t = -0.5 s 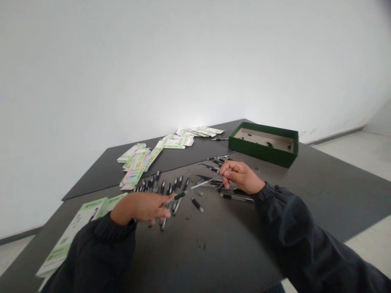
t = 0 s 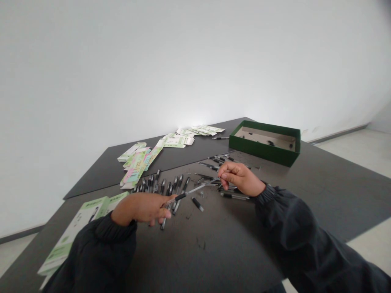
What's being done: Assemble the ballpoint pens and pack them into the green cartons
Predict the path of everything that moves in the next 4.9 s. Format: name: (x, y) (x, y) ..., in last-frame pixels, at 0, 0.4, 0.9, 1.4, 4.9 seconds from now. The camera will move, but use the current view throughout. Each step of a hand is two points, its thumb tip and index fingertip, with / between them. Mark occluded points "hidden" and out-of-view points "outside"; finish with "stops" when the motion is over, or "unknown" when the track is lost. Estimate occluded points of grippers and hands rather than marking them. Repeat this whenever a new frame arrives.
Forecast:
thin ink refill: (202, 186) (203, 193) (190, 202) hidden hidden
left hand: (168, 215)/(176, 208) (176, 219)/(180, 214) (177, 222)/(184, 213) (175, 218)/(177, 214) (165, 213)/(155, 222)
right hand: (222, 175)/(220, 177) (213, 190)/(208, 181) (198, 205)/(198, 202) (192, 198)/(193, 200) (265, 145)/(267, 147)

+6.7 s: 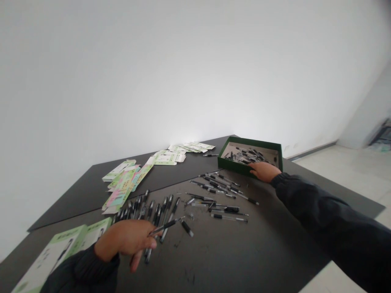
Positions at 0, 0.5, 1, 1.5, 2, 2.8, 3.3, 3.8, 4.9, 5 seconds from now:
clear pen barrel with black grip: (164, 227) (163, 227) (162, 230) (163, 230) (165, 232) (166, 233) stops
dark green cardboard box: (250, 158) (251, 156) (250, 155) (240, 156) (226, 157) stops
left hand: (154, 245)/(147, 258) (154, 244)/(152, 253) (153, 246)/(151, 255) (153, 247)/(152, 255) (155, 248)/(154, 255) stops
right hand: (251, 172)/(248, 167) (251, 177)/(244, 171) (249, 178)/(244, 172) (242, 180)/(236, 175) (232, 183)/(225, 177) (230, 177)/(229, 167) (228, 174)/(226, 173) (234, 171)/(233, 164) (234, 175)/(227, 166) (234, 176)/(228, 166)

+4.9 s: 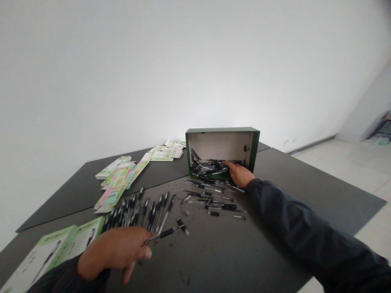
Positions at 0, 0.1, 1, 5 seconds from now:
dark green cardboard box: (222, 154) (222, 154) (221, 154) (255, 160)
left hand: (150, 251)/(148, 259) (150, 252)/(150, 258) (150, 253)/(148, 259) (145, 250)/(141, 262)
right hand: (231, 171)/(224, 162) (231, 172)/(225, 162) (236, 165)/(236, 164) (259, 150)/(259, 152)

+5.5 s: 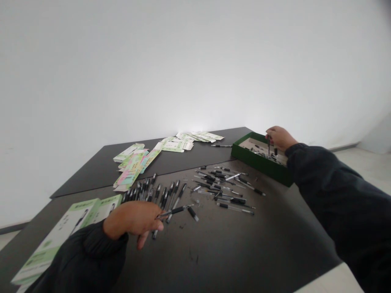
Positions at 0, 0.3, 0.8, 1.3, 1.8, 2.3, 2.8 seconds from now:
black and clear ballpoint pen: (269, 145) (214, 168) (210, 167) stops
right hand: (268, 133)/(264, 136) (225, 168)/(224, 169) (214, 180)/(213, 179) (219, 175)/(213, 175) (221, 175)/(214, 172) (221, 176)/(218, 173) (221, 176)/(218, 173)

